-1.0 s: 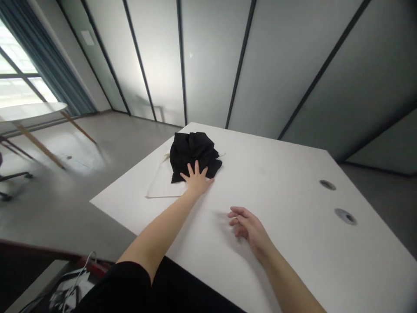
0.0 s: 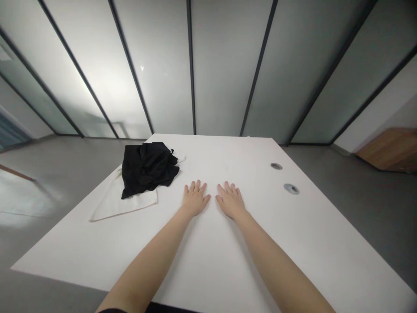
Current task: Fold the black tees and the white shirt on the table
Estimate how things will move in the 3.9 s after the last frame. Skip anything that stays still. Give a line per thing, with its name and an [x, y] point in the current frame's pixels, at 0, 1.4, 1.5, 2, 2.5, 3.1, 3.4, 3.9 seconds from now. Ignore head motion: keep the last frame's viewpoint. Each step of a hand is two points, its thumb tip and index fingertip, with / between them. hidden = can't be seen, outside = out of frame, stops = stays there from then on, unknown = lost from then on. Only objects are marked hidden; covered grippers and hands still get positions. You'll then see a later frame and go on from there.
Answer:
black Nike T-shirt: [157, 163] [157, 163] [157, 163] [157, 163] [175, 171] [203, 182] [202, 181] [208, 185]
left hand: [209, 197]/[205, 185] [195, 185]/[194, 183] [181, 177]/[178, 175] [150, 174]/[145, 169] [210, 186]/[214, 185] [208, 191]/[206, 195] [206, 184]/[205, 194] [187, 189]/[190, 179]
right hand: [218, 196]/[218, 186] [221, 195]/[216, 195] [218, 197]/[214, 199] [215, 201]/[210, 202] [211, 203]/[214, 188] [236, 184]/[239, 180] [215, 199]/[215, 186] [250, 177]/[246, 177]

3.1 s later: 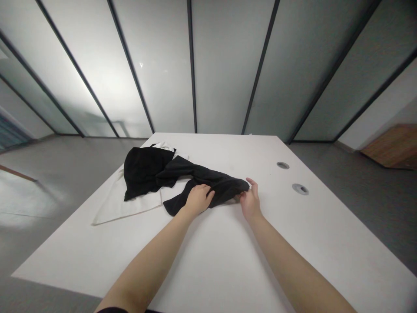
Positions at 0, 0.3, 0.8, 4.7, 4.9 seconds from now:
black Nike T-shirt: [207, 183] [207, 181] [213, 185] [223, 219] [223, 212]
left hand: [213, 192]/[211, 195] [212, 184]/[210, 195] [192, 190]/[195, 180] [193, 172]/[194, 173] [184, 165]/[184, 162]
right hand: [243, 184]/[245, 180] [221, 200]/[220, 187] [257, 177]/[253, 177] [243, 187]/[242, 181] unknown

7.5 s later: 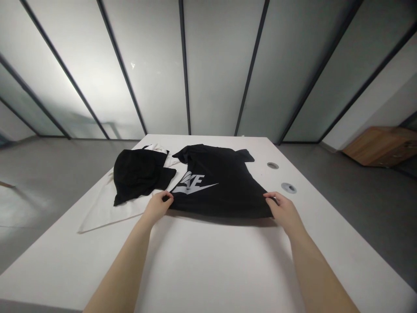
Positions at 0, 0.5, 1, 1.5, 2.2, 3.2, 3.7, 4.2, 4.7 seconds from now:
black Nike T-shirt: [218, 183] [216, 190] [220, 212] [224, 224] [227, 225] [230, 231] [230, 234] [225, 238] [226, 231]
left hand: [173, 200]/[172, 202] [179, 199]/[177, 201] [203, 214]/[199, 211] [206, 218]/[201, 205] [197, 175]/[190, 168] [204, 175]/[201, 175] [205, 182]/[201, 181] [208, 190]/[202, 192] [202, 172]/[201, 172]
right hand: [266, 199]/[263, 198] [249, 204]/[247, 198] [233, 208]/[233, 210] [239, 207]/[243, 203] [243, 184]/[256, 174] [242, 178]/[244, 177] [237, 183]/[240, 191] [237, 196]/[238, 193] [241, 178]/[243, 179]

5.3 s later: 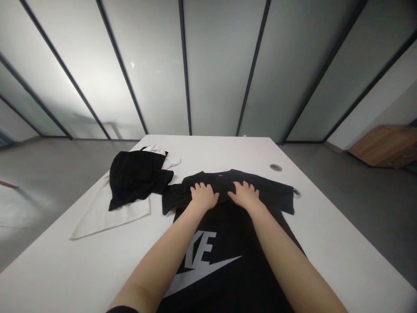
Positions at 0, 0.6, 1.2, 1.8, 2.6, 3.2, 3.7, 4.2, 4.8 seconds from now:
black Nike T-shirt: [226, 237] [226, 231] [223, 233] [224, 228] [223, 224] [218, 221] [218, 223] stops
left hand: [217, 193]/[208, 185] [197, 179]/[198, 175] [215, 189]/[205, 178] [190, 182]/[186, 177] [202, 185]/[196, 176] [176, 179]/[169, 179] [180, 177]/[179, 176] [171, 168]/[173, 164] [184, 173]/[184, 170]
right hand: [229, 191]/[234, 182] [244, 182]/[249, 177] [221, 189]/[229, 180] [253, 182]/[257, 176] [235, 188]/[240, 180] [236, 192]/[233, 186] stops

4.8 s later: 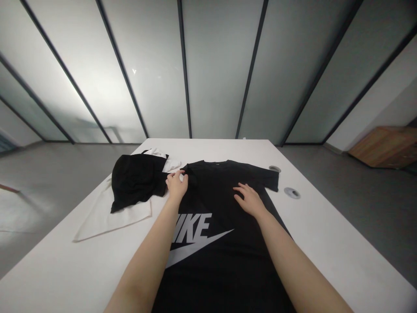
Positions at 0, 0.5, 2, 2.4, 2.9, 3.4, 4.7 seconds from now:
left hand: [185, 176]/[185, 173] [194, 186]/[191, 178] [170, 158]/[173, 160] [175, 160]/[175, 166] [176, 163]/[173, 163] [205, 174]/[202, 171] [199, 178]/[194, 176]

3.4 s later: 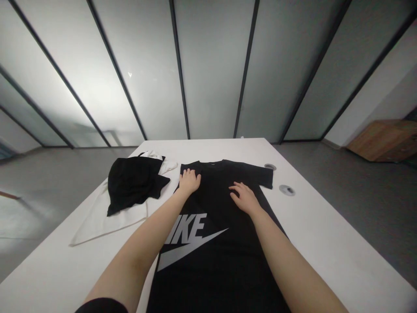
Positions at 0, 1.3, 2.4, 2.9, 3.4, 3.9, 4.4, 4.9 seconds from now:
left hand: [200, 175]/[197, 172] [195, 179]/[190, 177] [193, 185]/[187, 178] [203, 189]/[194, 178] [205, 191]/[199, 182] [207, 200]/[204, 191] [189, 184]/[191, 182] [183, 189]/[183, 185]
right hand: [231, 194]/[229, 189] [222, 189]/[228, 179] [234, 180]/[232, 175] [214, 190]/[222, 180] [244, 173]/[243, 169] [269, 173]/[264, 171] [263, 177]/[265, 174] [226, 180]/[225, 179]

